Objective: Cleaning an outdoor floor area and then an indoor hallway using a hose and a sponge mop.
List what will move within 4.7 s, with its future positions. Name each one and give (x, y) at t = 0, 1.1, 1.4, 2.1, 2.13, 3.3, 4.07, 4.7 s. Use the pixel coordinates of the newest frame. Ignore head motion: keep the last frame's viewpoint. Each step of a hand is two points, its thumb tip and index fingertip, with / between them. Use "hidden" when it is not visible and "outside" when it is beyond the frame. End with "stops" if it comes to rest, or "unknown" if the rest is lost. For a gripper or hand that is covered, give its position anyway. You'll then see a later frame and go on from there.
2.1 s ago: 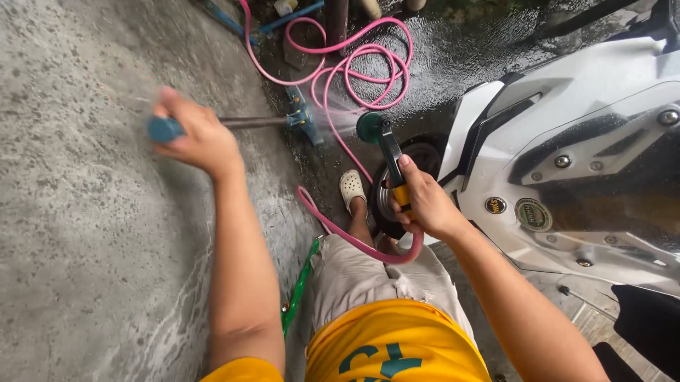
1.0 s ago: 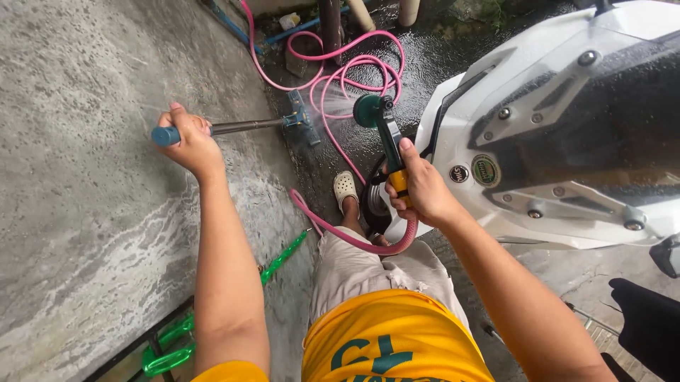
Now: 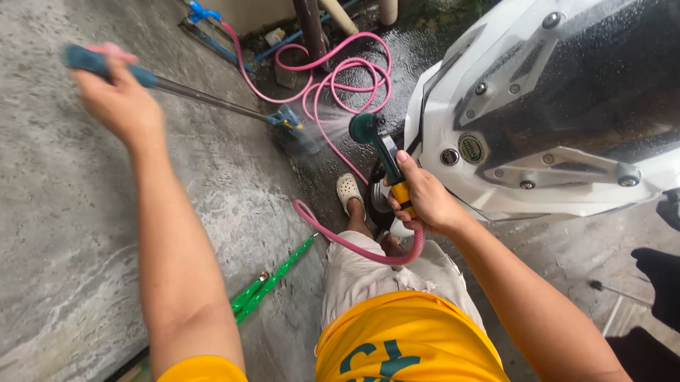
blue sponge mop with metal pole: (202, 97) (223, 116) (193, 107) (217, 112) (216, 106) (232, 99) (251, 28) (285, 49)
pink hose with green and yellow spray nozzle: (386, 152) (338, 135) (333, 114) (325, 137) (324, 132) (300, 90) outside (295, 0)
left hand: (110, 50)/(104, 49) (186, 86)/(199, 106) (124, 76)/(155, 102) (170, 87)/(181, 104) (164, 84)/(176, 103) (233, 78)/(237, 93) (279, 17)/(278, 22) (242, 9)/(253, 5)
right hand: (405, 151)/(389, 185) (357, 139)/(357, 182) (354, 123)/(345, 157) (347, 141)/(341, 172) (346, 140)/(340, 171) (329, 86)/(321, 127) outside/(292, 30) (298, 44)/(304, 44)

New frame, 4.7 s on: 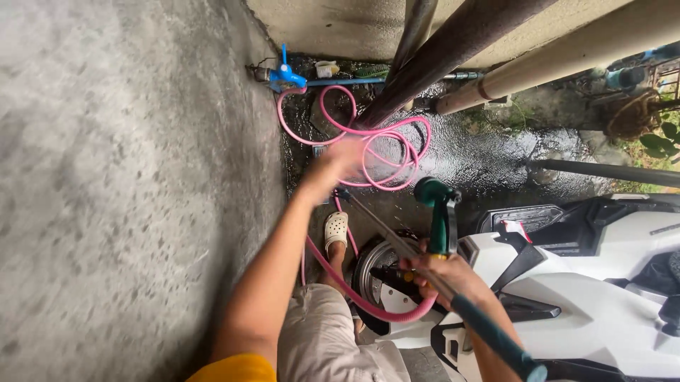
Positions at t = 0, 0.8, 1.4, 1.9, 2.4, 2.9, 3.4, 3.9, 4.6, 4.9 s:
blue sponge mop with metal pole: (395, 240) (392, 251) (395, 286) (415, 305) (405, 277) (396, 276) (388, 279) (389, 280) (390, 285) (384, 286)
pink hose with green and yellow spray nozzle: (440, 218) (441, 231) (455, 283) (448, 324) (338, 183) (275, 40) (323, 68) stops
left hand: (360, 155)/(368, 145) (330, 124)/(308, 87) (407, 302)/(380, 275) (425, 353)/(402, 357) (317, 191)/(301, 221) (281, 65)/(251, 37) (344, 171)/(327, 160) (340, 168)/(328, 166) (339, 207)/(342, 218) (342, 216)/(348, 215)
right hand: (419, 259)/(419, 247) (413, 276)/(412, 264) (414, 312)/(416, 302) (429, 337)/(422, 339) (449, 339)/(442, 333) (437, 351)/(438, 341) (434, 381)/(435, 349) unknown

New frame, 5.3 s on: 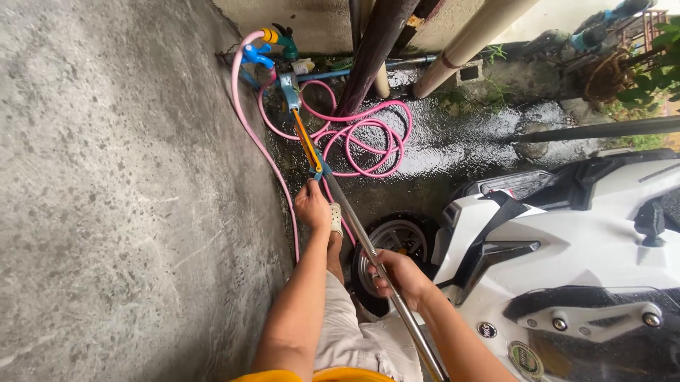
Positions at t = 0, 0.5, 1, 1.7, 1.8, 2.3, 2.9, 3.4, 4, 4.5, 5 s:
blue sponge mop with metal pole: (358, 231) (365, 250) (377, 230) (357, 229) (356, 227) (357, 224) (369, 243) (357, 225) (360, 218) (385, 255) (402, 320)
left hand: (308, 178)/(316, 183) (288, 155)/(290, 164) (306, 185)/(315, 198) (312, 184)/(326, 195) (311, 183)/(327, 195) (305, 179)/(315, 192) (292, 167)/(294, 176) (322, 179)/(328, 193) (322, 178)/(330, 188) (307, 180)/(306, 189) (327, 208)/(322, 213)
right hand: (372, 265)/(366, 265) (414, 334)/(408, 319) (388, 270)/(393, 256) (359, 249)/(364, 242) (359, 248)/(369, 237) (370, 259)/(373, 249) (391, 299)/(399, 283) (360, 247)/(366, 239) (363, 243)/(372, 231) (419, 339)/(426, 317) outside/(443, 378)

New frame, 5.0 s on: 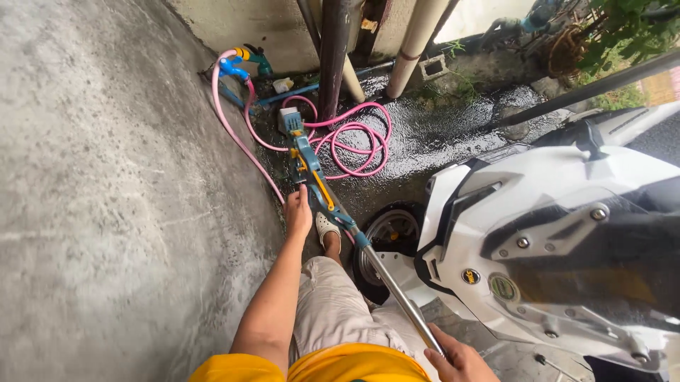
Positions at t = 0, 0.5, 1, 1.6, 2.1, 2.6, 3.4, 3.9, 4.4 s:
blue sponge mop with metal pole: (385, 276) (415, 324) outside outside outside outside outside outside outside
left hand: (304, 185)/(303, 193) (350, 223)/(353, 229) (374, 268)/(371, 274) outside outside outside outside outside outside
right hand: (427, 353)/(431, 327) outside outside outside outside outside outside outside outside

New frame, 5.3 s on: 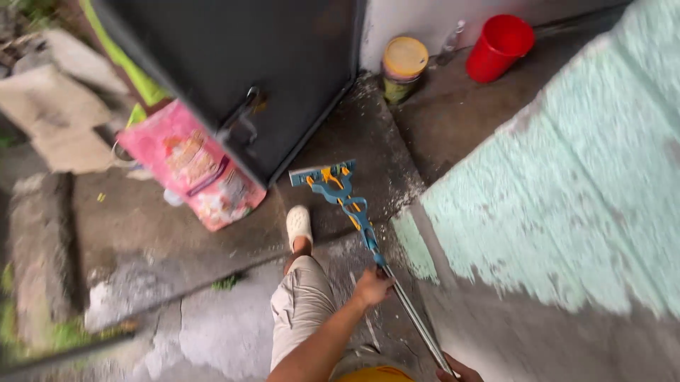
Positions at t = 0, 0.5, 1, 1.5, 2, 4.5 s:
blue sponge mop with metal pole: (395, 286) (367, 189) (391, 164) (425, 141) (456, 87) (563, 49)
left hand: (395, 279)/(389, 277) (375, 191)/(371, 191) (404, 145)/(400, 142) (440, 134)/(432, 132) (473, 88)/(466, 94) (570, 57)/(573, 50)

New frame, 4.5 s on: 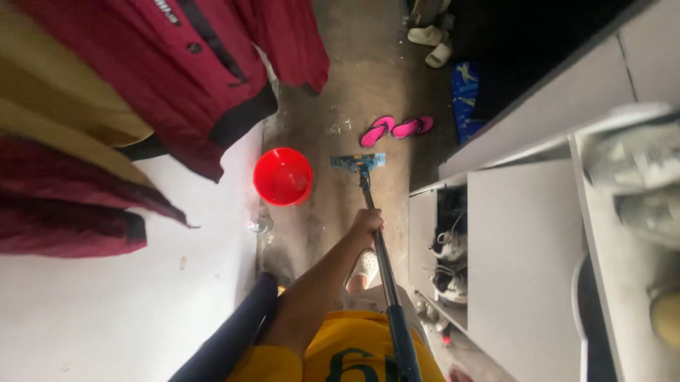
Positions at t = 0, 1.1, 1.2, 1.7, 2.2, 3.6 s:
blue sponge mop with metal pole: (374, 225) (349, 6) outside outside outside outside
left hand: (385, 220)/(382, 220) (358, 36)/(359, 37) (357, 22)/(358, 21) outside outside outside
right hand: (461, 357)/(455, 342) outside/(353, 10) outside outside outside outside

